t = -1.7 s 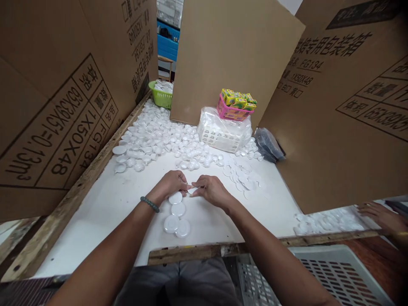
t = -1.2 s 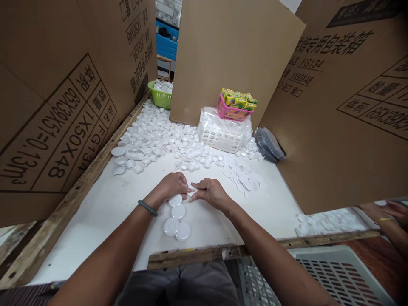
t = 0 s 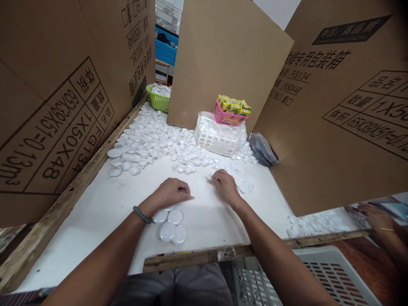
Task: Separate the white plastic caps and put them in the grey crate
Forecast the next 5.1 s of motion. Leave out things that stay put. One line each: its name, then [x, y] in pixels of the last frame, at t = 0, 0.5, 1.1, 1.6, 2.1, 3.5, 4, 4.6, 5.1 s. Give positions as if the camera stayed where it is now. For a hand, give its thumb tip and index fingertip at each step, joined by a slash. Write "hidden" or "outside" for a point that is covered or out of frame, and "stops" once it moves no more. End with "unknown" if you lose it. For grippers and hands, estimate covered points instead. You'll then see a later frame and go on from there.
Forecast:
white plastic cap: hidden [194, 200] [196, 195] [189, 196] [190, 195] [190, 213] stops
thin white liner disc: [210, 178] [203, 193] hidden hidden hidden hidden hidden hidden hidden
thin white liner disc: hidden hidden hidden hidden hidden hidden [203, 182] [193, 187] hidden
left hand: [193, 197]/[190, 199] [199, 207]/[197, 208] [196, 194]/[193, 189] [191, 191]/[184, 188] [193, 192]/[186, 188] [191, 193]/[190, 182] [193, 192]/[192, 185] [192, 192]/[190, 183] [194, 186]/[190, 184]
right hand: [212, 181]/[211, 183] [208, 196]/[210, 202] [199, 190]/[199, 193] [188, 198]/[188, 196] [187, 200]/[191, 194] [199, 172]/[195, 169] [205, 179]/[203, 183] [200, 189]/[196, 195] [197, 182]/[194, 181]

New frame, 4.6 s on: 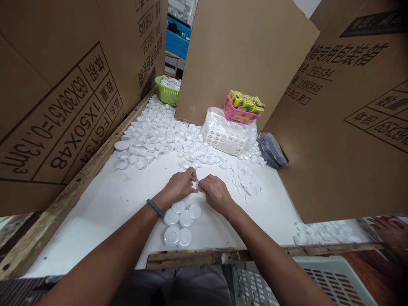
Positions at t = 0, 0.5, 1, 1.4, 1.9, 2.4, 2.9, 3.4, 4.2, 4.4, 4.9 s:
white plastic cap: [195, 184] [199, 187] [195, 188] [194, 189] [189, 192] hidden hidden hidden hidden hidden hidden
white plastic cap: hidden hidden hidden hidden hidden hidden hidden hidden [195, 183] [197, 191] [197, 193]
thin white liner disc: hidden hidden hidden hidden hidden hidden [210, 189] [218, 183] [206, 188] [200, 192] hidden
left hand: [197, 190]/[196, 180] [201, 184]/[196, 181] [197, 184]/[189, 182] [198, 187]/[191, 182] [197, 184]/[193, 181] [203, 195]/[198, 199] [199, 186]/[202, 176] [201, 189]/[203, 182] [193, 189]/[201, 179] [193, 194]/[203, 183] [194, 192]/[203, 183]
right hand: [206, 187]/[201, 193] [204, 180]/[200, 178] [193, 189]/[194, 184] [194, 191]/[193, 185] [193, 192]/[190, 185] [226, 182]/[217, 177] [207, 185]/[205, 175] [223, 173]/[220, 169] [208, 188]/[205, 190] [203, 194]/[201, 197] [202, 193]/[200, 198]

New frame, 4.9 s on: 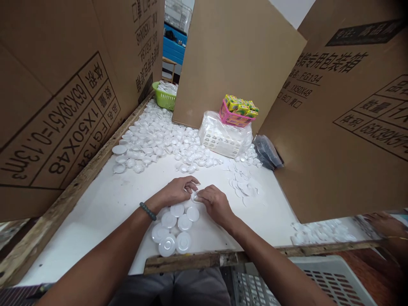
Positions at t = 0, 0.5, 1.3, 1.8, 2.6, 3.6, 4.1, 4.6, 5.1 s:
white plastic cap: [194, 196] [193, 192] [194, 192] [194, 192] [199, 206] stops
thin white liner disc: hidden hidden hidden hidden hidden [219, 173] [215, 176] [214, 178] [206, 179]
left hand: [191, 194]/[200, 185] [198, 189]/[192, 185] [198, 192]/[190, 185] [198, 190]/[193, 186] [205, 195]/[202, 199] [204, 193]/[200, 194] [204, 193]/[200, 194] [203, 193]/[199, 193] [194, 182]/[195, 181]
right hand: [199, 195]/[197, 200] [196, 194]/[191, 186] [195, 194]/[194, 189] [196, 194]/[194, 189] [224, 178]/[219, 181] [221, 173]/[219, 175] [217, 177]/[217, 181] [217, 179]/[216, 184] [209, 179]/[211, 185]

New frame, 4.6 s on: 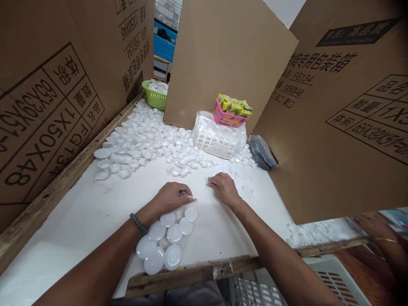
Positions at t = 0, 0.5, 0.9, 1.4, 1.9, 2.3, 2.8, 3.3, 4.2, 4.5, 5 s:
white plastic cap: hidden [184, 184] [184, 190] [186, 191] [186, 191] [186, 194] [184, 194] [184, 196] [185, 195] hidden hidden
thin white liner disc: [208, 181] [200, 183] [186, 192] hidden hidden hidden hidden hidden hidden hidden hidden
left hand: [195, 199]/[192, 199] [186, 187]/[187, 185] [189, 184]/[185, 187] [190, 186]/[187, 181] [191, 195]/[185, 191] [187, 189]/[180, 190] [186, 188]/[179, 189] [187, 194]/[179, 188] [190, 194]/[187, 189] [193, 201]/[183, 207] [188, 195]/[187, 188]
right hand: [211, 183]/[211, 187] [202, 183]/[205, 190] [189, 193]/[190, 200] [190, 191]/[190, 194] [190, 196]/[185, 184] [182, 198]/[184, 191] [183, 197]/[186, 197] [185, 198]/[185, 189] [210, 181]/[206, 178] [200, 188]/[202, 187] [188, 175]/[183, 171]

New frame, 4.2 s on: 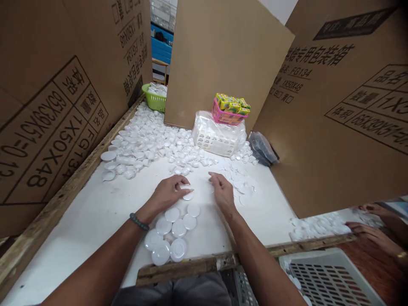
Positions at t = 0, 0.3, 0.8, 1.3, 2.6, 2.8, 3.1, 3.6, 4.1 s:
white plastic cap: hidden hidden [184, 173] [185, 183] [183, 187] [191, 185] [188, 190] stops
left hand: [191, 191]/[188, 187] [194, 198]/[185, 204] [189, 193]/[189, 186] [190, 192]/[188, 185] [184, 192]/[187, 184] [190, 190]/[190, 185] [190, 187]/[183, 185] stops
right hand: [211, 178]/[206, 176] [201, 186]/[203, 185] [189, 174]/[185, 170] [199, 179]/[193, 175] [195, 195]/[182, 190] [194, 186]/[193, 183] [190, 191]/[187, 184] [187, 194]/[186, 185] [186, 193]/[183, 186]

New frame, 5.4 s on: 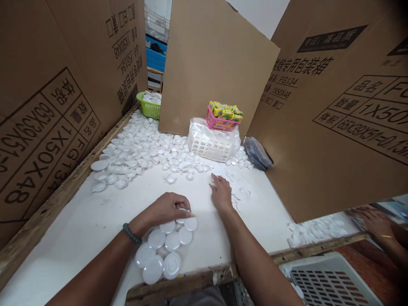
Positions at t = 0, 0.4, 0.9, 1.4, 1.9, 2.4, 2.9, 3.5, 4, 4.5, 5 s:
left hand: [191, 215]/[189, 214] [187, 201]/[185, 200] [184, 197]/[182, 193] [182, 201]/[180, 190] [181, 200]/[179, 191] [180, 198]/[179, 190] [181, 199]/[180, 194] [182, 192]/[178, 190] [183, 196]/[177, 192] stops
right hand: [213, 184]/[212, 174] [194, 193]/[195, 176] [191, 192]/[187, 188] [188, 187]/[182, 181] [193, 191]/[189, 196] [187, 191]/[183, 197] [187, 196]/[184, 202] [182, 201]/[179, 192] [182, 201]/[178, 194] [177, 203]/[180, 194] [178, 203]/[182, 200]

